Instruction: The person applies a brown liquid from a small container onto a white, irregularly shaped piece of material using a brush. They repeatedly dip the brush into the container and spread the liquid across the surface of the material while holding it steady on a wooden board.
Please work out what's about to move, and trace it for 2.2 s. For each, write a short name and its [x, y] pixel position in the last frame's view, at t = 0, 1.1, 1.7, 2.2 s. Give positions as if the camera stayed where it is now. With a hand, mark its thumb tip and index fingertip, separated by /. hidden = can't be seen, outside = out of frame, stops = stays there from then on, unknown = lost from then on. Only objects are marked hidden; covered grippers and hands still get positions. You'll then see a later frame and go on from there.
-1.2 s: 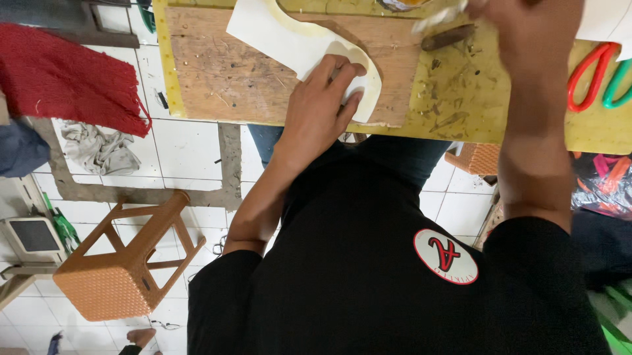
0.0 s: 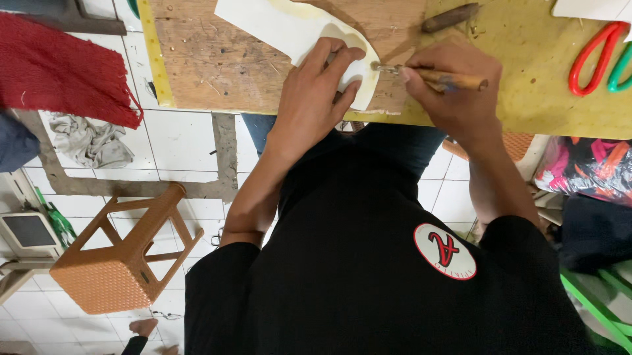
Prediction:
wooden-handled glue brush: [431, 76] [449, 88] [434, 92] [455, 81]
left hand: [355, 77]/[358, 55] [347, 77]/[361, 38] [349, 80]/[360, 24] [351, 73]/[356, 18]
right hand: [400, 64]/[406, 71] [424, 70]/[423, 84] [406, 78]/[406, 88] [424, 80]/[421, 87]

